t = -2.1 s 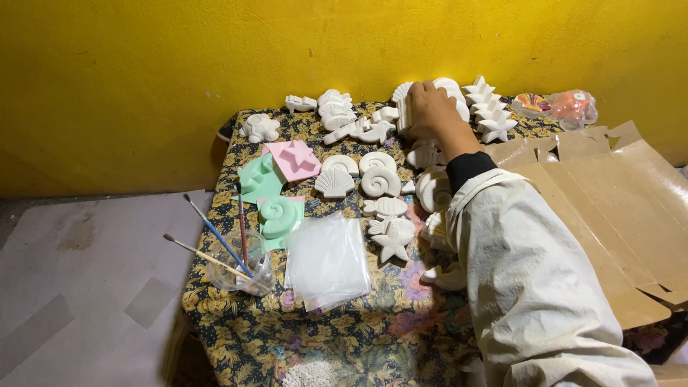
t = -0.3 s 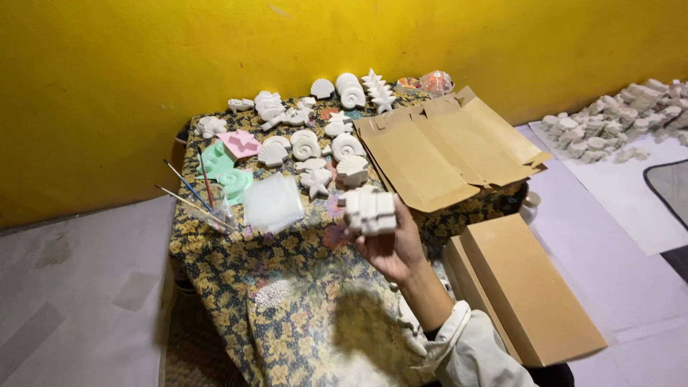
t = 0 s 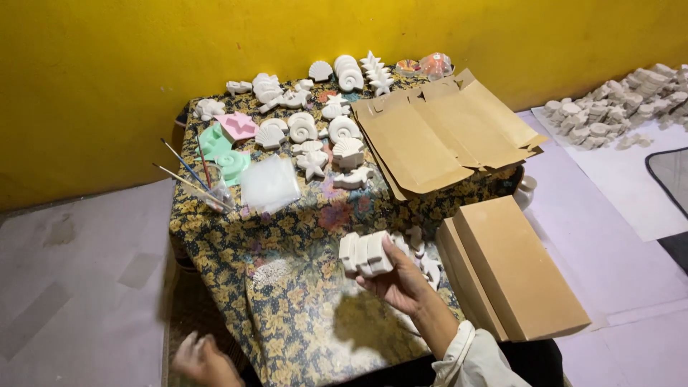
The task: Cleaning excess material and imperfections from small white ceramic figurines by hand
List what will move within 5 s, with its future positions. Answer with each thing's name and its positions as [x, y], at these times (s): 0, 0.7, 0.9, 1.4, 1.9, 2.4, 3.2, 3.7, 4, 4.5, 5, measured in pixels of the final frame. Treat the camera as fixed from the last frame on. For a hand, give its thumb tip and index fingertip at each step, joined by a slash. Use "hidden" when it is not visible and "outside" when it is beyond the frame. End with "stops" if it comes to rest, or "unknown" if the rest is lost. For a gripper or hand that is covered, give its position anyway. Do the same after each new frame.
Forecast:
white plaster scallop shell: [348, 253] [330, 285] [346, 295] [337, 288] [337, 288] [323, 278] [313, 266] [330, 253] [328, 238] [327, 242] [338, 240]
white plaster scallop shell: [381, 253] [402, 296] [386, 308] [364, 314] [371, 300] [375, 272] [354, 260] [361, 255] stops
white plaster scallop shell: [364, 255] [390, 292] [384, 326] [377, 334] [368, 332] [352, 313] [338, 291] [347, 271] [363, 238] stops
left hand: [207, 343]/[190, 343] [324, 297]/[325, 286] [334, 299]/[353, 290] [326, 304]/[337, 286] [326, 302]/[337, 285] [311, 293]/[318, 275] [303, 275]/[320, 265] [322, 261]/[337, 253] [324, 245]/[326, 247] [311, 246]/[316, 244] [345, 252]/[330, 232]
right hand: [384, 238]/[362, 244] [390, 305]/[393, 275] [375, 332]/[381, 294] [393, 353]/[378, 295] [376, 324]/[385, 277] [371, 284]/[374, 260] [363, 274]/[350, 244] [357, 280]/[348, 267] [373, 233]/[371, 227] [368, 235]/[369, 217] [365, 274]/[368, 238]

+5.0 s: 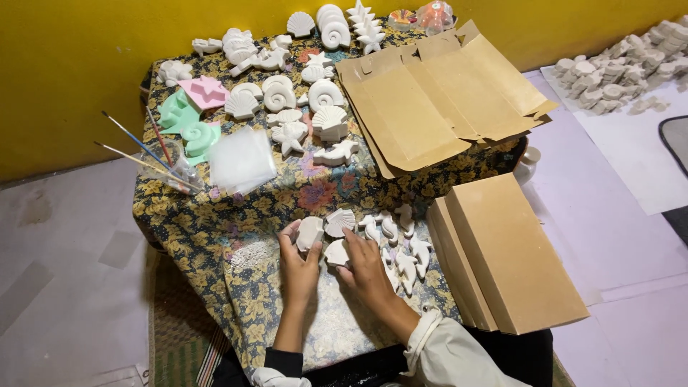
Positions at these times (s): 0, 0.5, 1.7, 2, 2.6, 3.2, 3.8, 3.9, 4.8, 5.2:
white plaster scallop shell: [310, 232] [363, 255] [355, 262] stops
white plaster scallop shell: [338, 253] [396, 252] [316, 326] [321, 330] [307, 332] [305, 333] [308, 333] [307, 331] [315, 337] [306, 337]
small gray scraper: [398, 312] [398, 312] [387, 312] [354, 314] [334, 318] [330, 320] [335, 312] [337, 311] [319, 319] [307, 327]
left hand: [318, 245]/[300, 221] [352, 268]/[358, 240] [288, 323]/[310, 301] [344, 325]/[325, 308] [334, 327]/[310, 308] [332, 329]/[308, 307] [337, 328]/[309, 308] [332, 325]/[309, 306] [291, 317]/[317, 306] [286, 316]/[314, 312]
right hand: [342, 266]/[344, 227] [393, 271]/[409, 230] [390, 319]/[388, 305] [357, 326]/[354, 315] [338, 335]/[336, 318] [346, 330]/[337, 319] [341, 325]/[343, 319] [342, 324]/[343, 321] [326, 330]/[325, 320] [319, 348]/[308, 336]

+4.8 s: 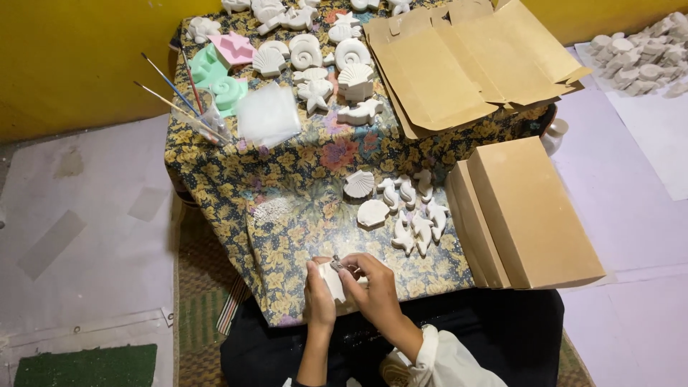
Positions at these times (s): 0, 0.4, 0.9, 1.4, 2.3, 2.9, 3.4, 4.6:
white plaster scallop shell: [331, 282] [324, 279] [327, 279] [331, 282] [323, 277] stops
small gray scraper: [337, 264] [325, 270] [325, 268] [333, 260] [326, 282] stops
right hand: [342, 274]/[342, 266] [335, 289]/[326, 277] [336, 282]/[330, 273] [339, 274]/[335, 265] [334, 293]/[329, 287] stops

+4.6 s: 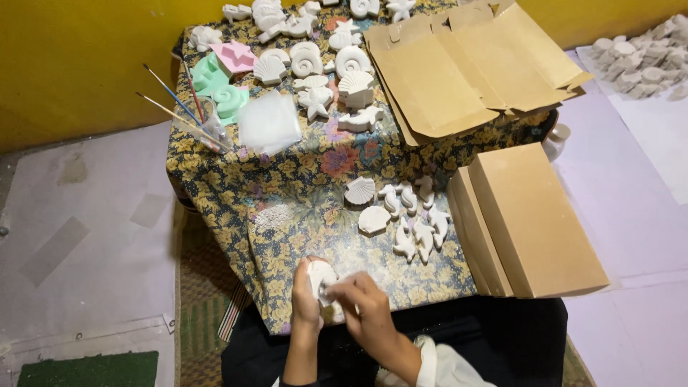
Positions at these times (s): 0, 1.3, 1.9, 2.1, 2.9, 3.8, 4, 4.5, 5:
small gray scraper: [325, 290] [324, 270] [328, 277] [321, 294] [322, 293] [322, 279] [324, 270] [322, 267] [317, 284]
right hand: [335, 298]/[328, 296] [332, 279]/[328, 275] [341, 288]/[332, 280] [334, 300]/[325, 298] [335, 303]/[328, 299] [335, 291]/[327, 285] [336, 280]/[329, 274] [335, 275]/[326, 268] [323, 296]/[321, 287]

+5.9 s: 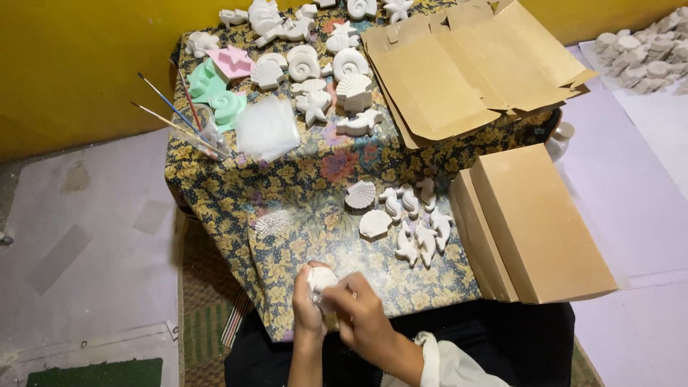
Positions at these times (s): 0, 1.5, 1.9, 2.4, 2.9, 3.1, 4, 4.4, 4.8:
small gray scraper: [318, 297] [322, 298] [329, 288] [321, 303] [327, 273] [319, 295] [320, 283] [327, 273] [328, 270]
right hand: [334, 306]/[323, 298] [336, 305]/[326, 299] [341, 296]/[332, 291] [336, 309]/[326, 305] [341, 286]/[330, 275] [332, 306]/[323, 302] [330, 301]/[325, 290] [339, 281]/[331, 273] [335, 279]/[330, 272]

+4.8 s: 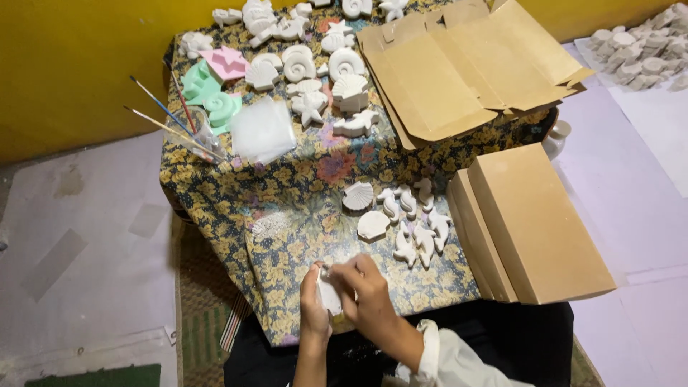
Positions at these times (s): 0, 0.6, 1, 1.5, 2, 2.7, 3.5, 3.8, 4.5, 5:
white plaster scallop shell: [328, 292] [326, 289] [326, 286] [318, 280] [316, 282] [324, 290] [321, 287] [326, 291] [326, 292] [319, 287]
small gray scraper: [327, 272] [325, 282] [321, 279] [316, 290] [322, 307] [323, 277] [324, 295] [329, 275] [329, 273] [321, 295]
left hand: [314, 270]/[332, 262] [314, 268]/[333, 270] [316, 266]/[335, 272] [304, 265]/[325, 265] [298, 266]/[322, 265] [310, 268]/[332, 270] [307, 268]/[330, 269] [312, 270]/[330, 266] [308, 270]/[328, 266] [305, 268]/[327, 268]
right hand: [334, 281]/[329, 274] [342, 294]/[332, 286] [333, 293]/[327, 285] [328, 305]/[323, 294] [340, 317]/[326, 308] [338, 289]/[324, 277] [337, 303]/[323, 292] [347, 289]/[331, 278] [346, 285]/[333, 274] [340, 303]/[323, 292]

